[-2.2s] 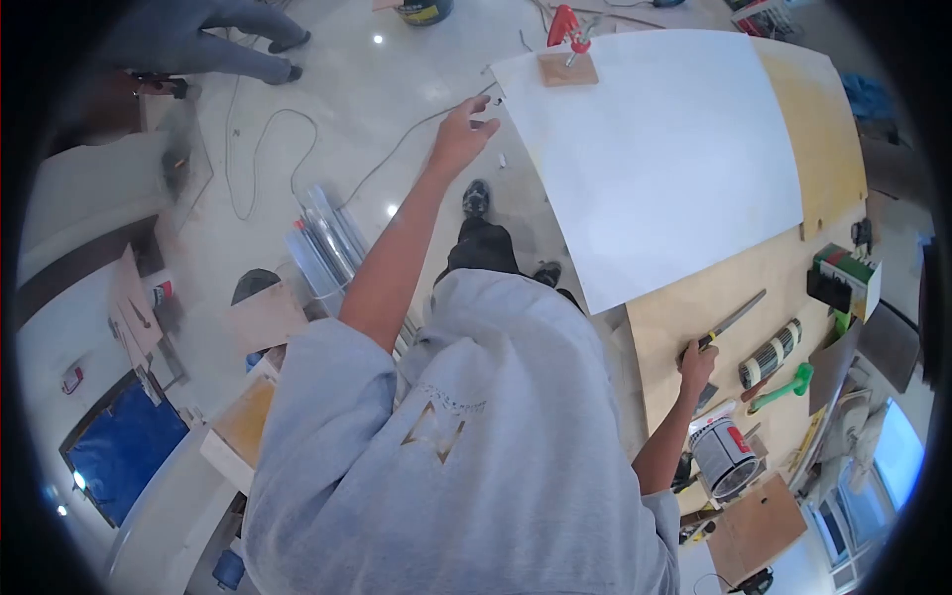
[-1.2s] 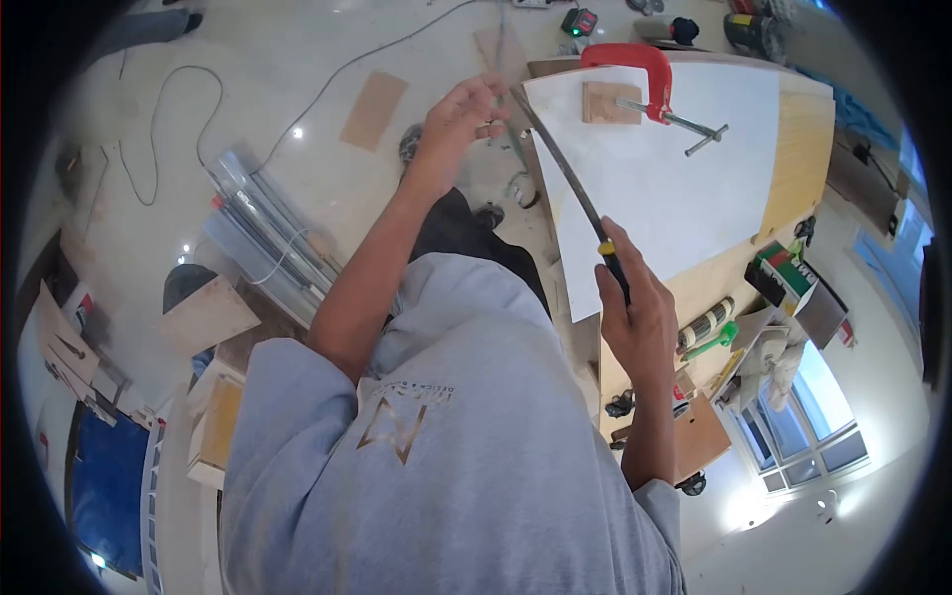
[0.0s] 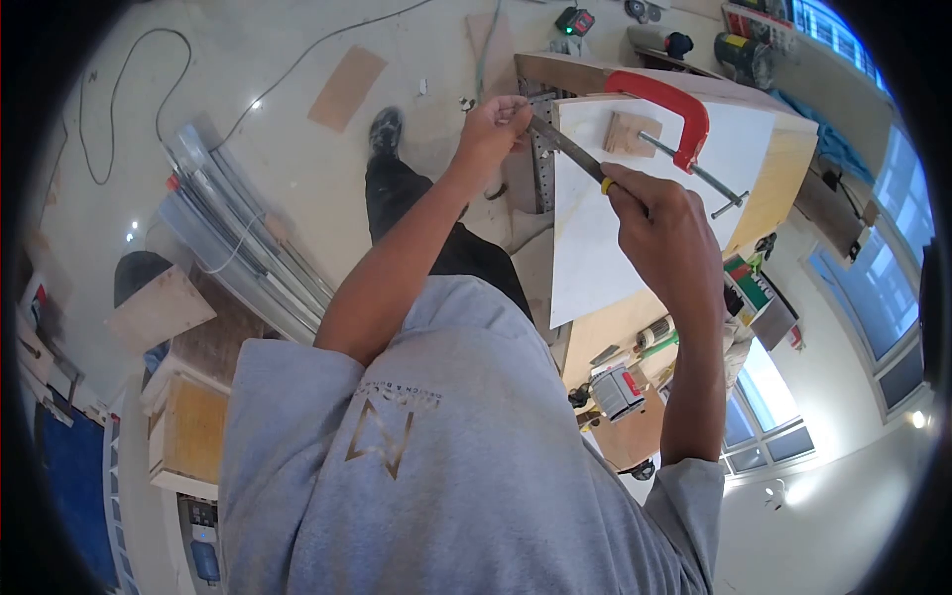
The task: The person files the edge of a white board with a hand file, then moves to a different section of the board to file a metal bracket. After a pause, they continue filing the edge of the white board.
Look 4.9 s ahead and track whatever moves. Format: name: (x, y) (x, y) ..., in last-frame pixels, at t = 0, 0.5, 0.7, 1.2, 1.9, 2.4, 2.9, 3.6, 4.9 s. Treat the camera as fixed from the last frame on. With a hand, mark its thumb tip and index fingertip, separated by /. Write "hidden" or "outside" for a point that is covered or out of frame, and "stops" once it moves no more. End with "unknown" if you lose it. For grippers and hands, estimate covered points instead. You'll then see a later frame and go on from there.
metal hand file with black and yellow handle: (583, 161) (588, 149) (604, 148) (588, 148) (573, 138) (587, 132) (584, 137) (584, 134) (564, 147)
left hand: (531, 106)/(527, 102) (522, 92)/(520, 87) (536, 86)/(531, 78) (528, 88)/(522, 81) (516, 82)/(506, 75) (521, 74)/(513, 67) (524, 91)/(516, 86) (523, 89)/(518, 85) (516, 91)/(505, 79)
right hand: (631, 190)/(617, 171) (625, 192)/(614, 169) (640, 200)/(632, 169) (627, 193)/(615, 166) (604, 177)/(594, 155) (614, 172)/(603, 150) (618, 173)/(608, 156) (622, 167)/(609, 156) (596, 192)/(587, 166)

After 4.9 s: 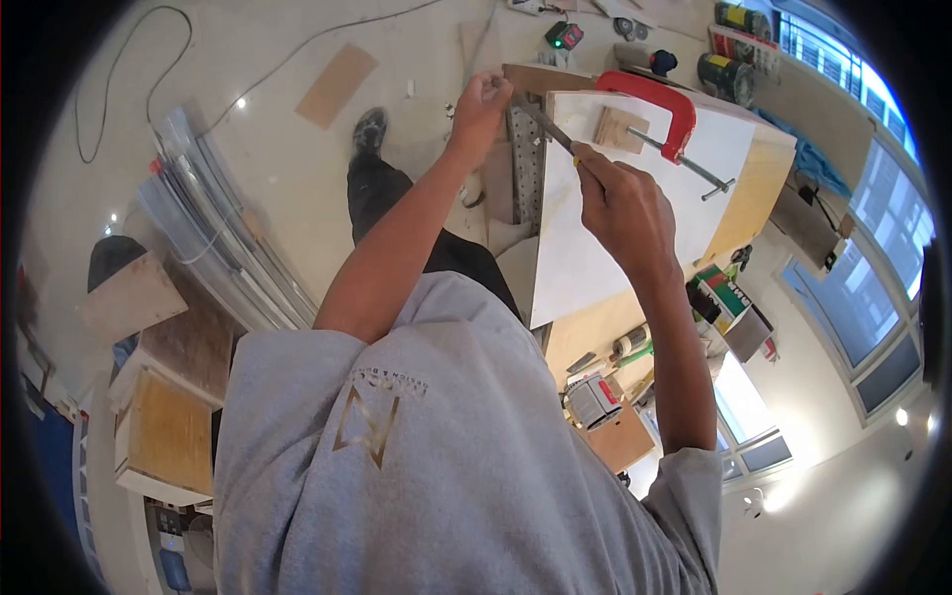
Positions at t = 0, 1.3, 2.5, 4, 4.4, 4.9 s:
metal hand file with black and yellow handle: (558, 135) (551, 156) (570, 167) (565, 201) (563, 208) (547, 214)
left hand: (513, 83)/(502, 74) (517, 102)/(502, 95) (525, 96)/(512, 87) (529, 136)/(517, 126) (525, 143)/(514, 135) (520, 157)/(509, 146)
right hand: (592, 171)/(583, 148) (582, 199)/(575, 172) (589, 217)/(584, 187) (588, 247)/(591, 228) (582, 249)/(585, 232) (570, 263)/(574, 244)

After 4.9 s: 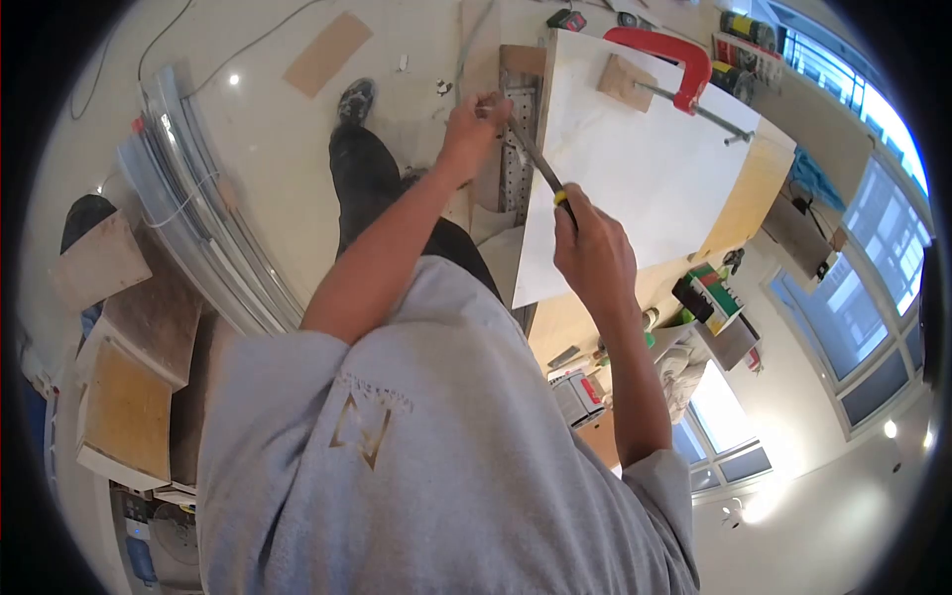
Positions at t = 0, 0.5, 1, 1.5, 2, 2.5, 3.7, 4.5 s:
metal hand file with black and yellow handle: (541, 165) (543, 185) (562, 217) (581, 161) (563, 166) (544, 174) (545, 182) (567, 184)
left hand: (513, 106)/(502, 98) (515, 125)/(502, 118) (522, 149)/(510, 136) (530, 90)/(519, 74) (520, 101)/(510, 91) (511, 108)/(498, 99) (506, 133)/(496, 130) (514, 119)/(505, 110)
right hand: (568, 214)/(573, 195) (565, 238)/(573, 215) (575, 267)/(582, 246) (606, 219)/(611, 201) (581, 214)/(584, 197) (569, 223)/(575, 205) (589, 221)/(581, 222) (611, 233)/(603, 223)

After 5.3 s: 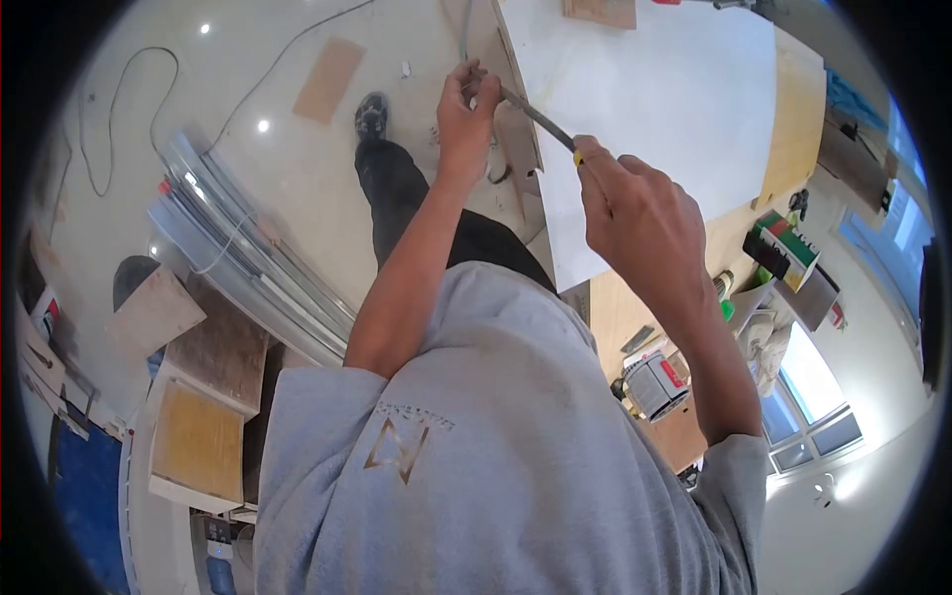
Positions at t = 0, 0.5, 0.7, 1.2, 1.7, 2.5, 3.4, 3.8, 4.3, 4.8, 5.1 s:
metal hand file with black and yellow handle: (553, 129) (533, 129) (547, 131) (537, 138) (552, 156) (529, 169) (569, 197) (570, 192) (565, 197) (568, 143) (566, 114)
left hand: (490, 80)/(475, 67) (482, 79)/(463, 63) (491, 78)/(475, 63) (489, 90)/(473, 76) (498, 103)/(482, 87) (497, 127)/(484, 113) (518, 148)/(504, 133) (517, 145)/(504, 130) (527, 155)/(520, 143) (490, 78)/(484, 65) (495, 55)/(482, 44)
right hand: (588, 180)/(584, 150) (578, 179)/(574, 154) (584, 181)/(581, 153) (577, 188)/(573, 163) (585, 205)/(580, 175) (565, 219)/(565, 196) (594, 254)/(594, 232) (597, 248)/(595, 229) (592, 247)/(590, 228) (611, 219)/(612, 180) (599, 179)/(592, 131)

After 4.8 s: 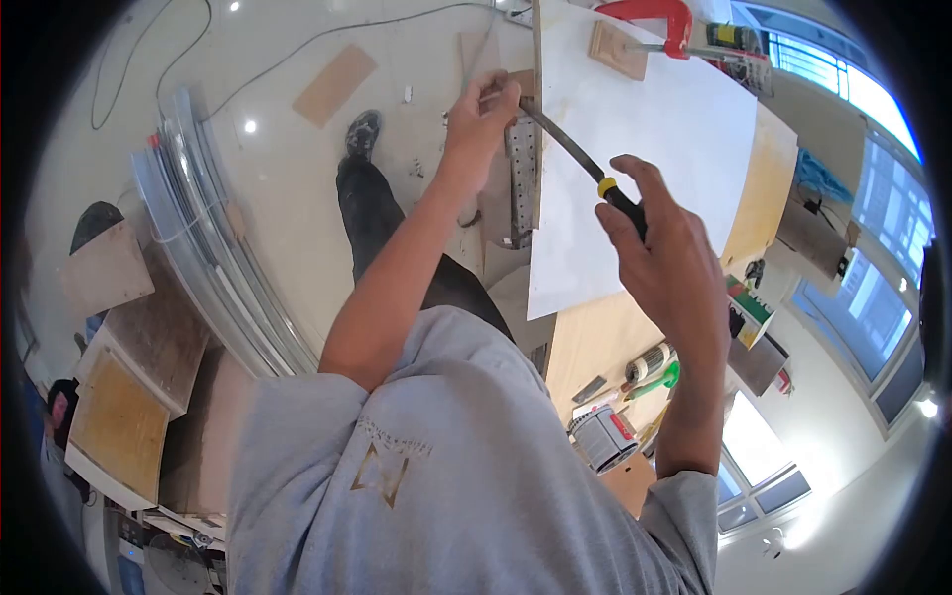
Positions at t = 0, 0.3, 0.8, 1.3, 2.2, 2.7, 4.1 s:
metal hand file with black and yellow handle: (579, 155) (579, 133) (578, 117) (631, 243) (648, 322) (645, 255) (645, 231)
left hand: (517, 90)/(508, 84) (525, 73)/(510, 66) (518, 61)/(503, 52) (560, 81)/(585, 28) (560, 386)/(562, 373) (447, 581)/(474, 581) (507, 158)/(561, 134)
right hand: (619, 212)/(621, 182) (608, 183)/(604, 145) (617, 155)/(617, 136) (626, 318)/(634, 300) (624, 359)/(620, 346) (614, 271)/(609, 275) (613, 264)/(618, 265)

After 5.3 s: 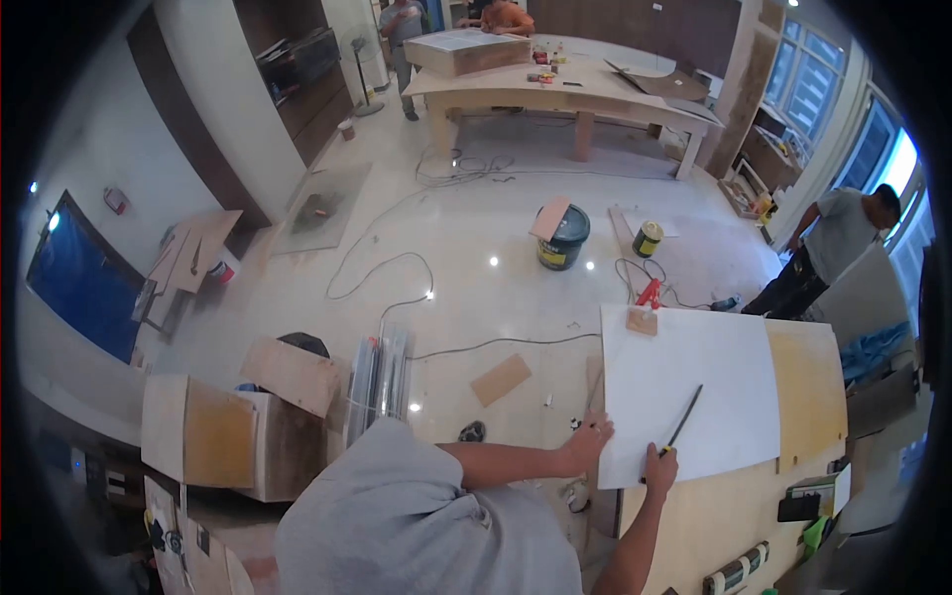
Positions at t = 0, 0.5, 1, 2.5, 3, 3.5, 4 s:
left hand: (589, 455)/(611, 429) (582, 472)/(594, 457) (585, 392)/(587, 386) (601, 358)/(597, 364) (599, 343)/(595, 345) (594, 334)/(592, 335) (600, 330)/(597, 329)
right hand: (650, 445)/(663, 453) (658, 444)/(665, 454) (662, 436)/(665, 453) stops

